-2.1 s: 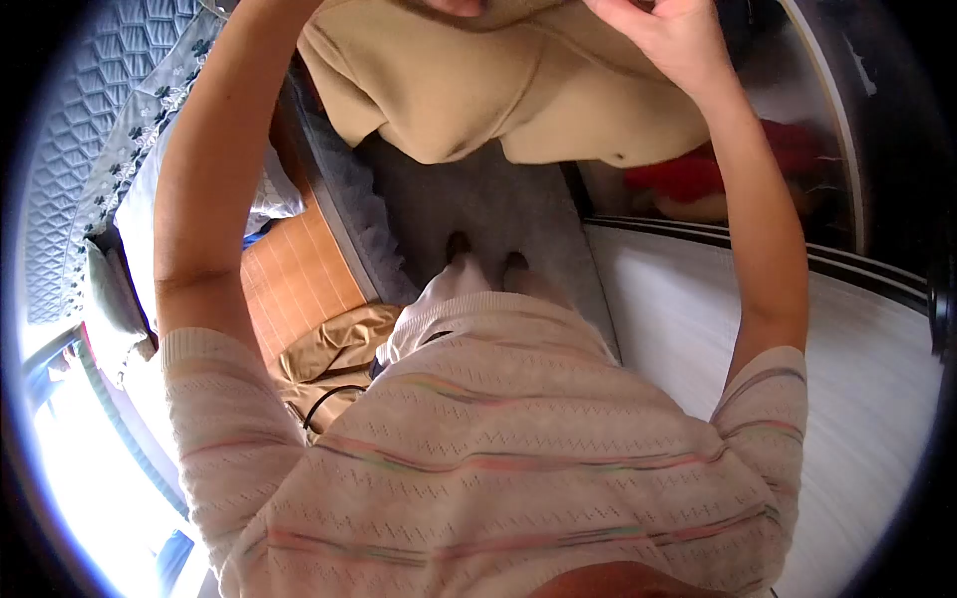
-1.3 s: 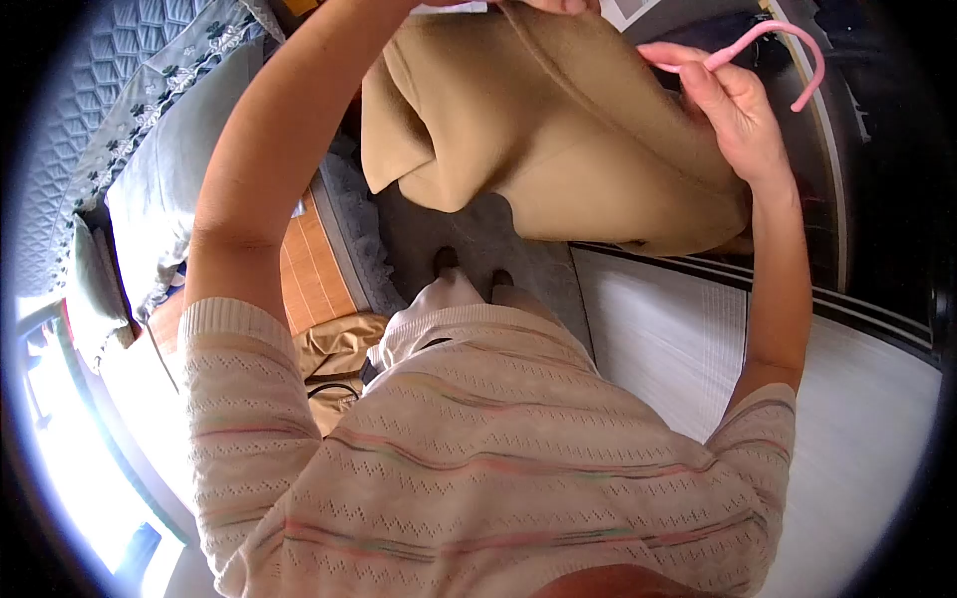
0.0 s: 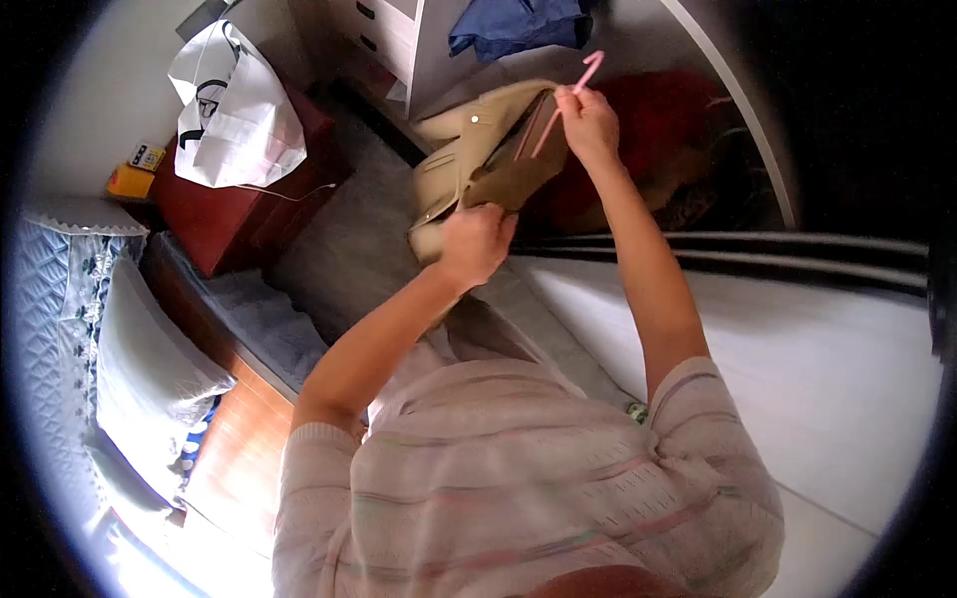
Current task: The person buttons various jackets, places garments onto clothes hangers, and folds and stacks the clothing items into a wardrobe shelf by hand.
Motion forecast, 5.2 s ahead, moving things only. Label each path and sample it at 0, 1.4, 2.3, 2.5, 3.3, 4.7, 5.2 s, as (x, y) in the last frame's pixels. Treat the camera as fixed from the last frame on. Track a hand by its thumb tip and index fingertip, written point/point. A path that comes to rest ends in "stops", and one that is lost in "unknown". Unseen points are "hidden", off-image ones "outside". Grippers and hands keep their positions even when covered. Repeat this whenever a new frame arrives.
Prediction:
camel wool coat: (486, 164) (590, 120) (563, 124) (571, 123) (611, 132) (611, 142) (586, 110)
pink hanger: (576, 90) (686, 62) (645, 54) stops
left hand: (512, 220)/(496, 227) (517, 211)/(525, 200) (514, 171)/(520, 166) (521, 153)/(524, 149) (610, 71)/(612, 68) (615, 85)/(621, 80) (595, 141)/(588, 128)
right hand: (558, 90)/(564, 96) (703, 49)/(707, 55) (606, 100)/(620, 97) (606, 94)/(615, 95) (614, 84)/(619, 90) (634, 84)/(640, 89) (611, 60)/(616, 58)

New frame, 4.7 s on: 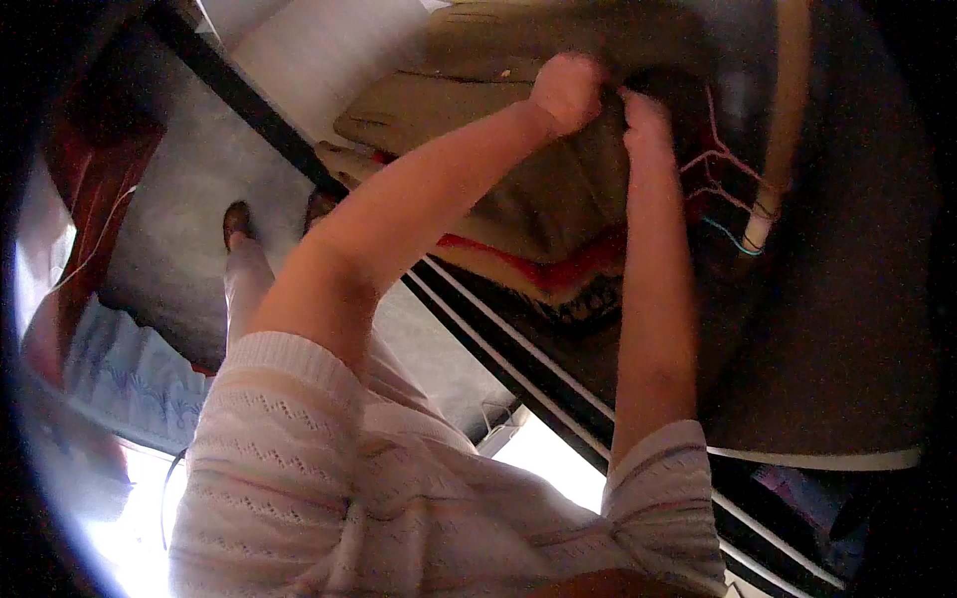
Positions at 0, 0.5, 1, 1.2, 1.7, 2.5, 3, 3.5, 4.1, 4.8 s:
camel wool coat: (538, 172) (525, 132) (508, 133) (500, 129) (494, 111) (404, 154) (411, 161) (398, 170) (406, 166) (408, 170)
left hand: (589, 95)/(604, 86) (516, 194)/(510, 157) (388, 207)/(397, 189) (379, 169)/(381, 152) (327, 165)/(342, 172) (226, 190)/(239, 176) (302, 168)/(300, 182) (264, 173)/(245, 138) (257, 183)/(283, 168) (264, 177)/(289, 160)
right hand: (613, 82)/(615, 85) (613, 65)/(623, 61) (494, 120)/(499, 105) (418, 173)/(425, 149) (407, 167)/(406, 161) (268, 141)/(282, 138) (276, 130)/(284, 139) (269, 158)/(275, 165) (282, 181)/(292, 177) (280, 184)/(284, 180)

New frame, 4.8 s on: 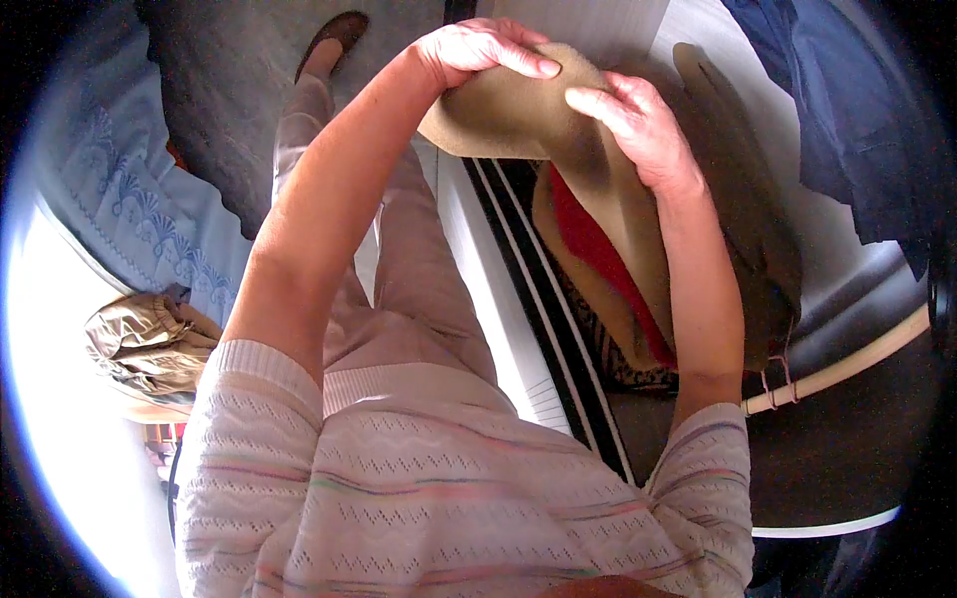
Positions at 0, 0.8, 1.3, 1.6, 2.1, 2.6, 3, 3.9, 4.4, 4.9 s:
camel wool coat: (636, 194) (652, 206) (653, 198) (657, 199) (658, 183) (660, 163) (667, 157) (560, 219) stops
brown jacket with checked collar: (153, 347) (153, 347) (153, 347) (153, 347) (153, 347) (153, 347) (153, 347) (153, 347) (153, 347) (165, 328)
left hand: (558, 71)/(571, 78) (375, 145)/(377, 133) (315, 137)/(324, 121) (254, 163)/(262, 148) (260, 240)/(264, 227) (263, 251)/(266, 238) (273, 259)/(275, 246) (184, 369)/(187, 363) (179, 371)/(182, 366) (178, 362)/(183, 360)
right hand: (574, 101)/(561, 93) (626, 176)/(634, 164) (642, 192)/(649, 175) (741, 259)/(752, 245) (782, 292)/(787, 293) (774, 291)/(775, 290) (776, 284)/(777, 280) (455, 198)/(436, 167) (96, 343)/(98, 333) (90, 357)/(86, 352)

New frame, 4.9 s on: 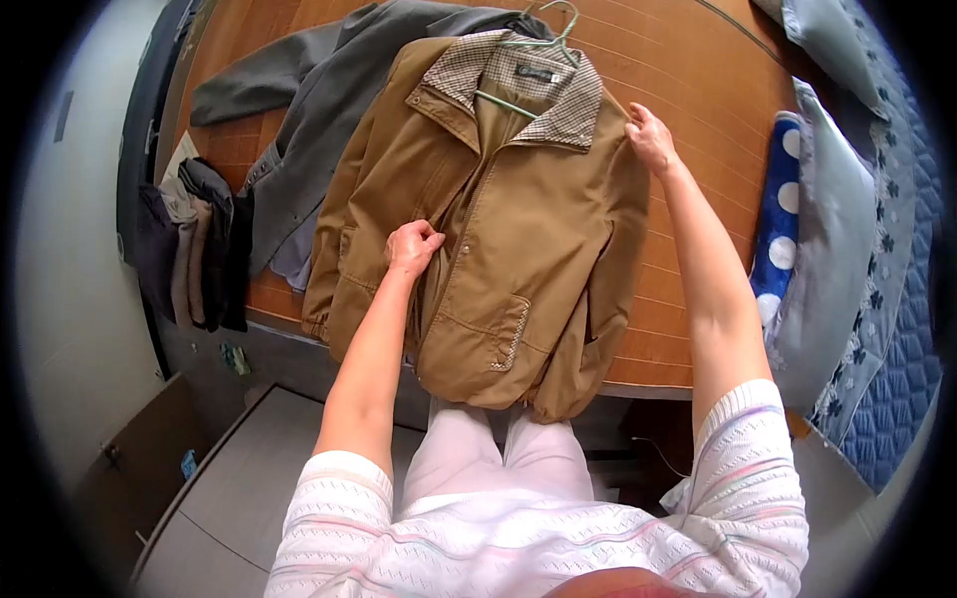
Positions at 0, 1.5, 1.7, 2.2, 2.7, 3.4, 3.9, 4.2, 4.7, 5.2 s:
brown jacket with checked collar: (478, 224) (458, 270) (436, 271) (377, 343) (322, 443) (482, 408) stops
mint green hanger: (546, 52) (332, 301) (296, 365) (171, 456) (68, 380) hidden hidden hidden hidden hidden
gray blazer: (321, 120) (321, 120) (463, 122) (473, 148) outside outside (621, 574) (582, 530) (609, 523) (633, 512)
dark green hanger: hidden (502, 22) (516, 20) outside hidden hidden outside outside outside outside
left hand: (442, 238)/(432, 239) (365, 300)/(369, 295) (336, 360)/(333, 364) (214, 465)/(235, 453) unknown
right hand: (627, 124)/(630, 110) (509, 230)/(511, 219) (577, 114)/(598, 93) (629, 113)/(620, 117) (807, 592)/(827, 566) outside outside outside (649, 591)/(649, 576) outside/(661, 591)

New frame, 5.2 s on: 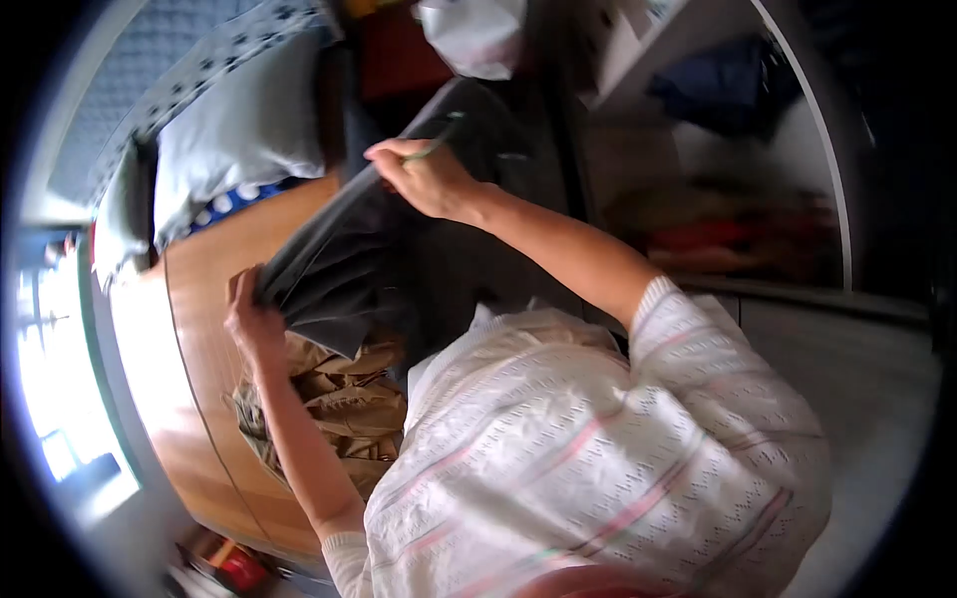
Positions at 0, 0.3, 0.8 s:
gray blazer: (366, 247) (380, 241) (315, 256)
dark green hanger: (411, 157) (508, 179) (503, 194)
left hand: (264, 301)/(264, 263) (288, 260)/(291, 228) (254, 210)/(256, 185)
right hand: (383, 154)/(380, 159) (463, 128)/(448, 139) (568, 160)/(559, 175)

